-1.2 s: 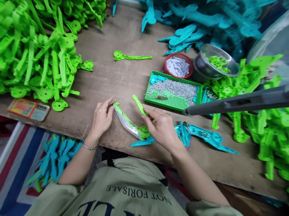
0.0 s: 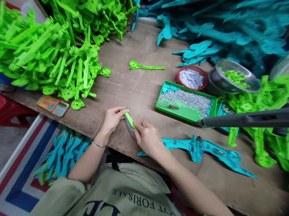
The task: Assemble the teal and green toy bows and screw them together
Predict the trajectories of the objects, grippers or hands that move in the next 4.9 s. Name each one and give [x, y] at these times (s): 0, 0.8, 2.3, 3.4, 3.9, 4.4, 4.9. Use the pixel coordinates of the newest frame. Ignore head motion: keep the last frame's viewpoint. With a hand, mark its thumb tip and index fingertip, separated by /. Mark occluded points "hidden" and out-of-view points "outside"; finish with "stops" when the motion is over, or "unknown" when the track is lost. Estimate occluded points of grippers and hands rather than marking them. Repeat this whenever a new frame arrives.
green limb cover with round hub: [132, 124] [140, 132] stops
green limb with clear blade: [131, 129] [137, 136] [134, 133] [136, 133] [137, 135] [136, 136] [135, 134]
left hand: [129, 109]/[127, 108] [141, 131]/[135, 125] [155, 144]/[142, 134] [154, 142]/[144, 134] stops
right hand: [134, 129]/[132, 123] [129, 125]/[127, 122] [156, 150]/[150, 143] [128, 122]/[132, 125] [122, 116]/[129, 117] [118, 111]/[124, 114] [141, 127]/[143, 130]

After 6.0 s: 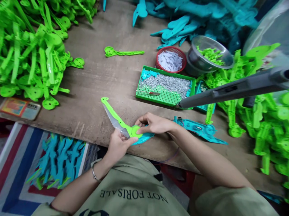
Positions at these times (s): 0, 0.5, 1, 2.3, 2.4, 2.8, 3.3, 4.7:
green limb cover with round hub: [121, 122] [121, 120] [122, 121] [122, 120] [121, 119] [122, 118] [131, 115] [124, 116]
green limb with clear blade: [116, 125] [116, 122] [119, 126] [119, 124] [118, 123] [119, 122] [129, 121] [120, 119]
left hand: [140, 138]/[130, 129] [128, 122]/[123, 120] [120, 111]/[117, 111] [135, 135]/[126, 123] [139, 139]/[131, 125] [142, 137]/[136, 128] [132, 145]/[145, 134] [139, 129]/[136, 124]
right hand: [136, 134]/[134, 131] [136, 134]/[135, 131] [128, 131]/[131, 131] [127, 130]/[127, 129] [127, 129]/[128, 128] [137, 128]/[131, 126] [146, 124]/[142, 123] [135, 122]/[131, 123]

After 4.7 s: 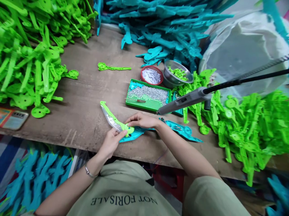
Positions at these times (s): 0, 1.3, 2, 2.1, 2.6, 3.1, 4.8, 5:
green limb cover with round hub: [116, 121] [120, 118] [121, 120] stops
green limb with clear blade: [113, 124] [117, 120] [117, 122] stops
teal bow body with wires: [163, 124] [162, 125] [162, 126] [162, 127] [136, 137] [162, 122] [163, 126] [163, 126]
gray electric screwdriver: [184, 101] [177, 86] [181, 83] [186, 93] [158, 121] hidden [138, 101] [132, 103]
left hand: [130, 130]/[127, 128] [130, 137]/[128, 123] [130, 138]/[130, 124] [130, 140]/[131, 124] [129, 140]/[132, 124] [130, 140]/[133, 127] [135, 141]/[133, 126] [135, 140]/[133, 130]
right hand: [126, 126]/[123, 127] [158, 83]/[160, 81] [161, 80]/[162, 82] [160, 91]/[162, 91] [133, 125]/[133, 120] unknown

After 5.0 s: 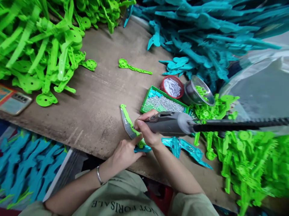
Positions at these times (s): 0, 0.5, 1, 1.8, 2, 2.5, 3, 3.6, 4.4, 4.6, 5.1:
green limb cover with round hub: [132, 125] [134, 127] [135, 127] [135, 128] [134, 127] [133, 126] [133, 126] [132, 126] [136, 127] [134, 124] [107, 125]
green limb with clear blade: [128, 128] [130, 129] [131, 129] [131, 130] [130, 128] [129, 127] [129, 127] [128, 128] [131, 126] [130, 126] [102, 128]
teal bow body with wires: [175, 145] [178, 142] [176, 143] [177, 139] [176, 139] [175, 138] [175, 139] [175, 141] [179, 149] [177, 145] [157, 146]
gray electric screwdriver: [167, 124] [214, 117] [209, 105] [187, 89] [161, 89] [153, 87] [152, 87] [133, 81] [221, 134] [218, 135] [237, 140]
left hand: [142, 153]/[142, 141] [140, 151]/[143, 134] [141, 151]/[144, 134] [142, 153]/[144, 133] [143, 154]/[144, 133] [143, 154]/[144, 134] [143, 155]/[144, 134] [142, 153]/[143, 134] [144, 149]/[144, 130] [148, 145]/[152, 131] [123, 147]/[133, 134]
right hand: [137, 120]/[139, 119] [168, 111]/[170, 105] [185, 97]/[187, 97] [151, 88]/[152, 85] [134, 88]/[136, 86] [131, 87]/[133, 87] [131, 88]/[134, 87] [115, 92]/[122, 97] [181, 131]/[190, 118] [183, 138]/[196, 118] [215, 159]/[209, 151]

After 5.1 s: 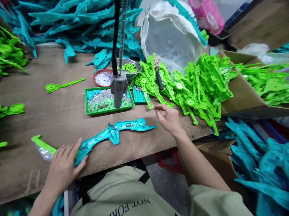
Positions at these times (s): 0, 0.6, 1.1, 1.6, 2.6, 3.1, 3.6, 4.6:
green limb cover with round hub: [51, 149] [35, 153] [40, 154] [40, 150] stops
green limb with clear blade: [46, 154] [30, 159] [36, 160] [36, 156] stops
teal bow body with wires: [112, 133] [102, 137] [101, 136] [99, 137] stops
green limb half with round hub: [148, 98] [147, 87] [154, 119] [149, 131] [140, 136] [144, 121] [146, 148] [143, 147]
left hand: [85, 155]/[81, 138] [76, 159]/[70, 140] [92, 145]/[92, 131] [86, 147]/[89, 134] stops
right hand: [157, 110]/[152, 107] [146, 94]/[148, 85] [155, 123]/[153, 120] [146, 131]/[141, 130] [144, 135]/[142, 134] [145, 124]/[142, 123] [147, 146]/[133, 141] [146, 145]/[137, 133]

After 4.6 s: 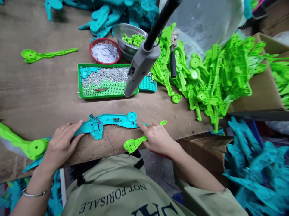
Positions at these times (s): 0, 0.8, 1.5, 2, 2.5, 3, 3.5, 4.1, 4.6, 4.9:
green limb cover with round hub: [19, 141] [19, 141] [19, 141] [5, 141] outside [2, 130] stops
green limb with clear blade: [15, 148] [15, 148] [15, 148] outside outside outside stops
teal bow body with wires: [95, 126] [95, 126] [95, 126] [90, 129] [80, 135] stops
green limb half with round hub: [144, 139] [146, 112] [141, 112] [141, 112] [136, 127] [132, 128] [135, 126] [134, 127] stops
left hand: [82, 134]/[83, 121] [82, 135]/[83, 121] [81, 133]/[82, 119] [77, 135]/[80, 120] [65, 138]/[70, 124] [130, 130]/[129, 127] [131, 125]/[132, 127] [135, 139]/[135, 130] [130, 135]/[134, 131] [127, 136]/[136, 131]
right hand: [146, 137]/[139, 123] [142, 116]/[141, 115] [143, 137]/[137, 135] [132, 157]/[130, 161] [144, 122]/[149, 114] [135, 122]/[138, 116] [133, 123]/[133, 119] [135, 125]/[134, 119] [134, 126]/[132, 123] [135, 126]/[131, 124]

